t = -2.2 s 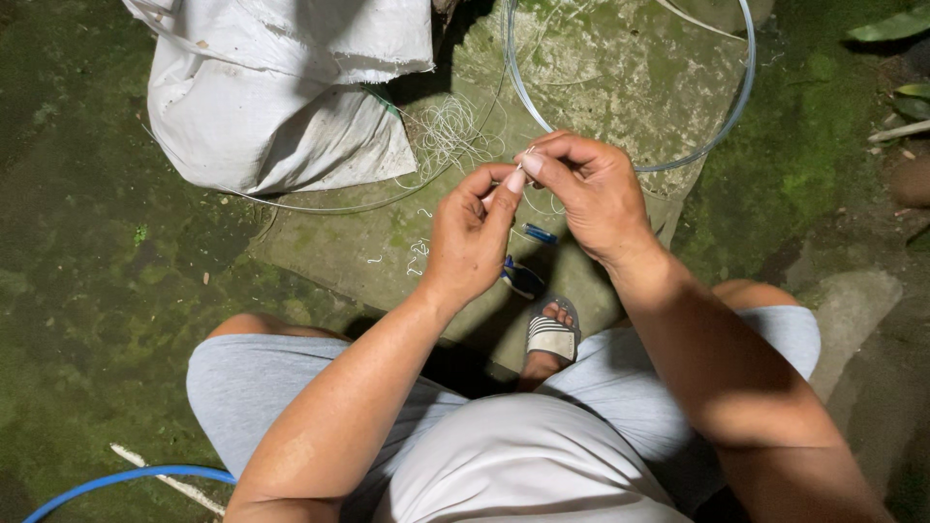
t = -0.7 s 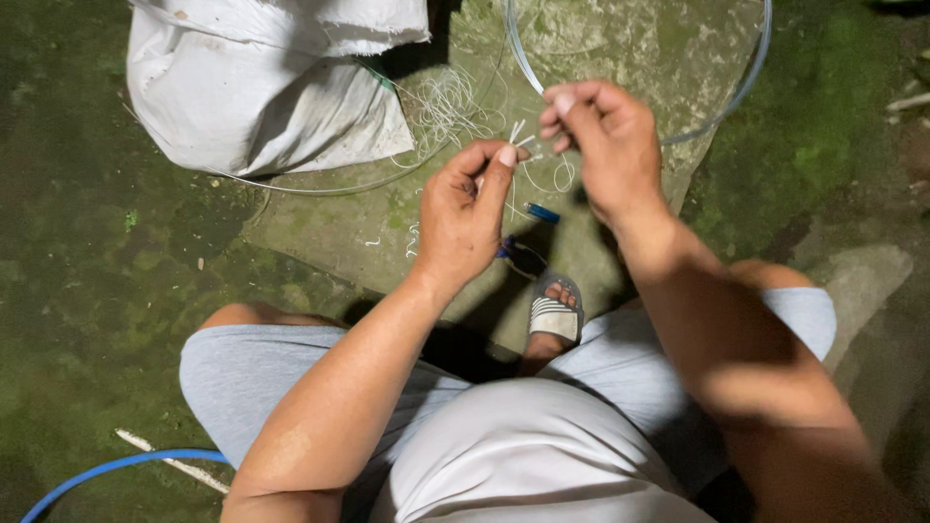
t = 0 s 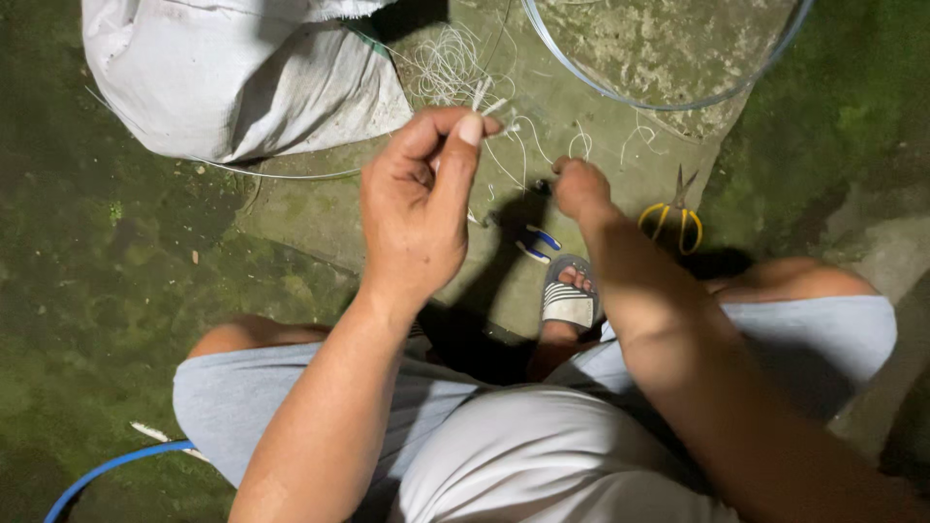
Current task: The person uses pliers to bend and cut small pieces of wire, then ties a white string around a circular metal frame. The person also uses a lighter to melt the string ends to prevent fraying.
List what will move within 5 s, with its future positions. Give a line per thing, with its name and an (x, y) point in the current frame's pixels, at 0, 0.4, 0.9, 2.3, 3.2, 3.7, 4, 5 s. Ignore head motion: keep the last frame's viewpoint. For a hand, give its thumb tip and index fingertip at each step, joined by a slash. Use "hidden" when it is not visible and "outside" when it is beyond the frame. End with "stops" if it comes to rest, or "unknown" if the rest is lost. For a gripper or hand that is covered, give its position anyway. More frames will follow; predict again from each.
bunch of white strings: (477, 110) (477, 110) (484, 128) (496, 190) (453, 158) (470, 147) (474, 144) (482, 141)
blue lighter: (543, 186) (542, 163) (539, 89) (538, 191) (592, 159) (566, 181) (564, 172) (595, 144)
left hand: (473, 131)/(493, 135) (473, 129)/(490, 134) (472, 143)/(493, 154) (494, 194)/(508, 202) (431, 136)/(457, 149) (443, 128)/(466, 142) (458, 132)/(481, 146) (485, 158)/(488, 167)
right hand: (559, 186)/(559, 175) (563, 182)/(562, 172) (555, 42)/(524, 73) (551, 129)/(522, 176) (561, 114)/(525, 99) (506, 170)/(500, 129) (507, 150)/(509, 140) (534, 122)/(529, 119)

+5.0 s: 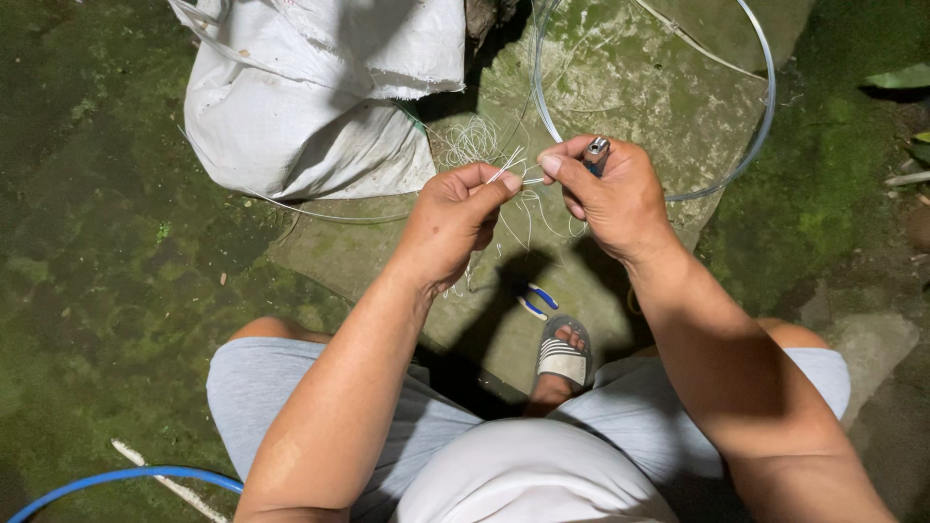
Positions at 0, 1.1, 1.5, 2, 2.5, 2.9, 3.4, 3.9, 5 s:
bunch of white strings: (510, 171) (500, 161) (495, 162) (480, 153) (504, 164) (509, 167) (513, 172) (489, 157) (495, 164)
blue lighter: (594, 157) (577, 174) (569, 181) (604, 157) (602, 158) (614, 149) (607, 150) (626, 134) (553, 199)
left hand: (512, 181)/(513, 191) (508, 172)/(511, 173) (502, 168)/(507, 169) (492, 161)/(499, 163) (511, 174)/(515, 175) (516, 177)/(519, 181) (520, 183)/(521, 186) (501, 168)/(504, 169) (509, 173)/(513, 175)
right hand: (549, 161)/(545, 161) (529, 169)/(529, 167) (523, 176)/(528, 178) (566, 156)/(556, 151) (557, 168)/(554, 168) (573, 155)/(567, 160) (566, 155)/(563, 163) (584, 135)/(587, 136) (568, 169)/(542, 208)

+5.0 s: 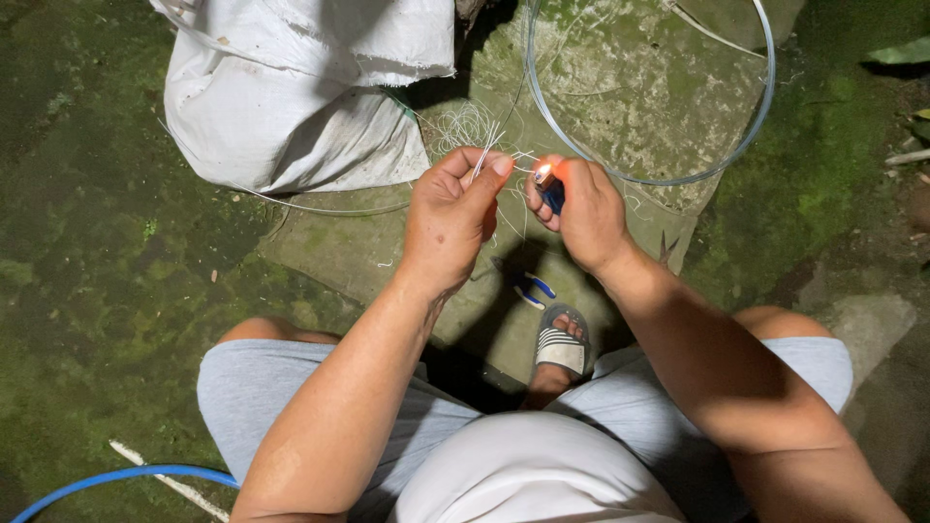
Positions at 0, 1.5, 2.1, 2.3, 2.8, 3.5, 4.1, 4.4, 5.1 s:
bunch of white strings: (488, 154) (500, 161) (500, 160) (489, 151) (503, 161) (508, 154) (499, 161) (498, 161) (486, 153)
blue lighter: (549, 189) (565, 175) (583, 153) (614, 134) (584, 172) (622, 133) (577, 176) (579, 177) (628, 147)
left hand: (503, 163)/(508, 165) (514, 172)/(518, 177) (513, 172)/(516, 175) (501, 160)/(507, 167) (514, 171)/(518, 178) (500, 166)/(521, 183) (493, 161)/(516, 177) (498, 160)/(514, 172) (494, 158)/(503, 141)
right hand: (564, 157)/(538, 198) (579, 143)/(552, 184) (595, 116)/(553, 150) (564, 141)/(552, 124) (530, 177)/(530, 157) (563, 142)/(548, 123) (531, 188)/(528, 189) (534, 189)/(537, 193) (566, 156)/(557, 111)

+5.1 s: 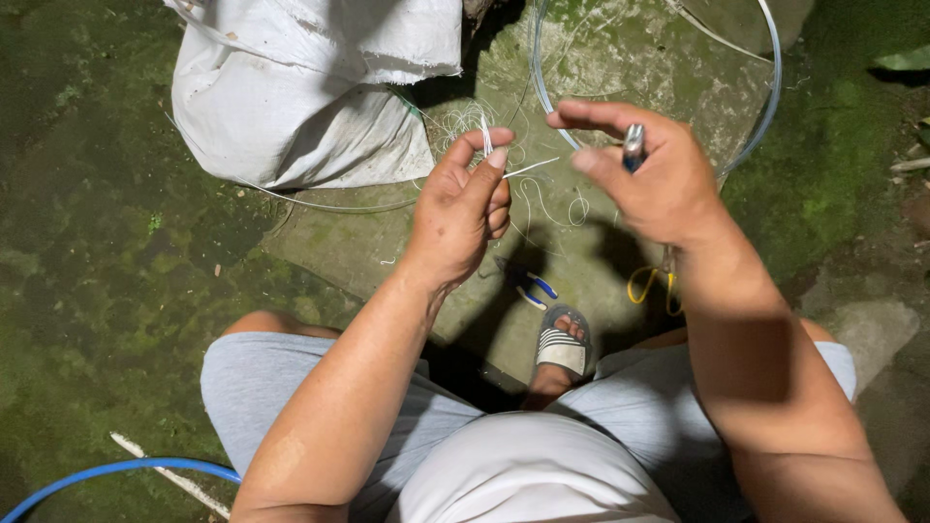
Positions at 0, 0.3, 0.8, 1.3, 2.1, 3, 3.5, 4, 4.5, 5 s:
bunch of white strings: (491, 151) (494, 154) (505, 175) (513, 178) (530, 174) (522, 158) (524, 156) (529, 162) (515, 153) (525, 161)
blue lighter: (634, 147) (570, 196) (571, 198) (589, 182) (594, 177) (606, 159) (603, 164) (611, 152) (596, 169) (599, 161)
left hand: (499, 156)/(509, 139) (503, 159)/(490, 112) (520, 186)/(472, 94) (539, 197)/(521, 111) (533, 182)/(532, 178) (524, 170)/(529, 170) (516, 165)/(526, 165) (527, 175)/(531, 178) (513, 162)/(522, 163) (525, 172)/(529, 175)
right hand: (572, 155)/(563, 110) (523, 199)/(526, 158) (531, 188)/(534, 177) (542, 184)/(539, 176) (554, 175)/(555, 173) (549, 154)/(546, 153) (548, 158)/(544, 155) (558, 146)/(548, 143) (593, 132)/(561, 155) (545, 161)/(548, 159)

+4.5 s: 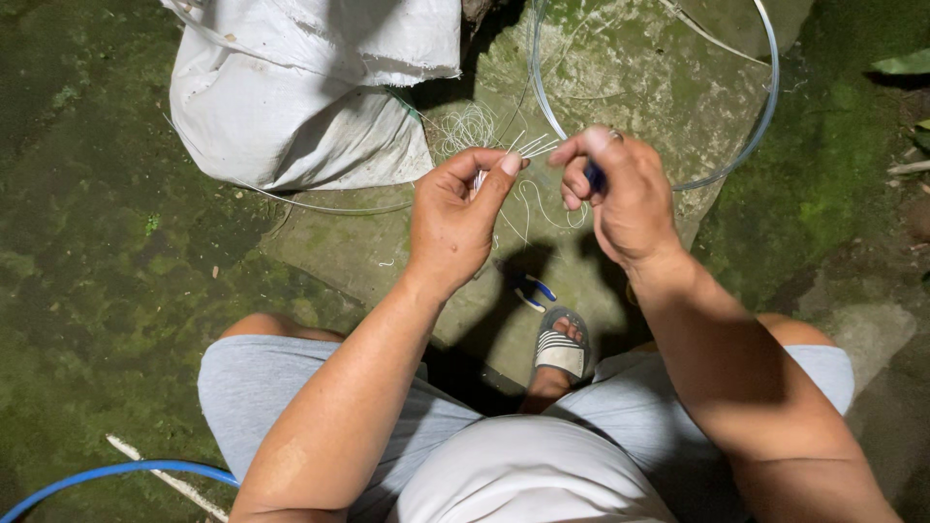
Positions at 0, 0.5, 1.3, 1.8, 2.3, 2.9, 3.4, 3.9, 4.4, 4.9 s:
bunch of white strings: (514, 155) (525, 163) (532, 175) (507, 154) (510, 156) (501, 152) (512, 160) (515, 164) (507, 155) (521, 168)
blue lighter: (596, 171) (598, 164) (615, 148) (604, 155) (601, 159) (577, 180) (573, 183) (566, 183) (555, 196) (576, 181)
left hand: (513, 164)/(522, 165) (525, 174)/(529, 177) (531, 184)/(534, 191) (501, 159)/(508, 166) (507, 162)/(512, 168) (499, 158)/(504, 162) (512, 168)/(517, 172) (513, 169)/(518, 176) (508, 161)/(513, 168) (521, 175)/(525, 181)
right hand: (593, 135)/(561, 157) (545, 163)/(548, 161) (559, 147)/(559, 152) (559, 159)/(554, 160) (549, 162)/(551, 165) (589, 144)/(547, 178) (589, 150)/(558, 184) (584, 150)/(554, 190) (571, 164)/(545, 207) (592, 147)/(561, 185)

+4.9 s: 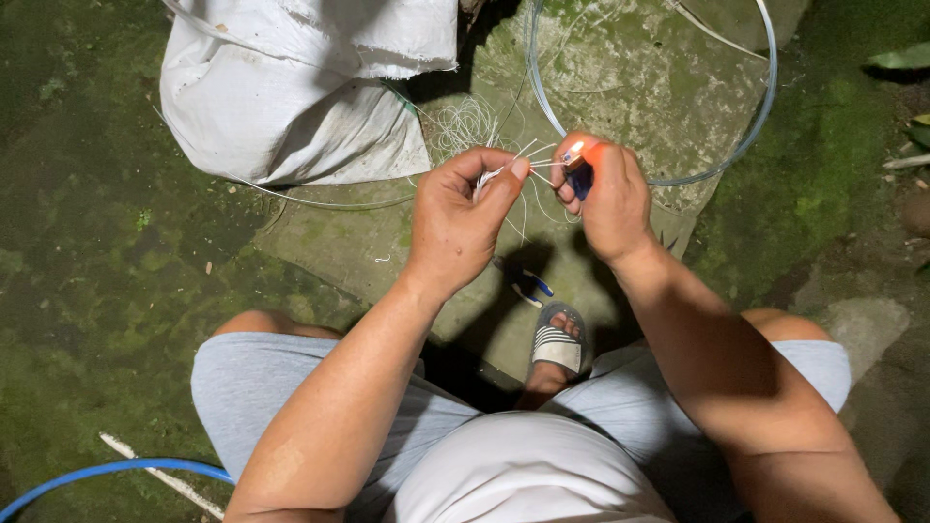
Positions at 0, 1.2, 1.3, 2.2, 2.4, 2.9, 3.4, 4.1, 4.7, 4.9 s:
bunch of white strings: (522, 163) (534, 180) (534, 180) (532, 165) (517, 154) (521, 156) (536, 184) (495, 168) (502, 175) (507, 174)
blue lighter: (577, 176) (577, 173) (575, 178) (613, 150) (622, 145) (616, 156) (627, 157) (614, 187) (606, 202) (613, 191)
left hand: (522, 169)/(525, 176) (539, 190)/(541, 195) (541, 191)/(544, 197) (529, 174)/(534, 174) (516, 164)/(523, 167) (520, 167)/(525, 167) (535, 191)/(534, 187) (474, 174)/(486, 183) (485, 177)/(493, 188) (488, 184)/(496, 195)
right hand: (594, 142)/(562, 181) (590, 144)/(562, 181) (585, 148)/(558, 188) (619, 129)/(575, 137) (582, 158)/(563, 148) (560, 160)/(553, 153) (602, 139)/(574, 126) (550, 195)/(550, 171) (546, 198)/(545, 193) (556, 189)/(553, 188)

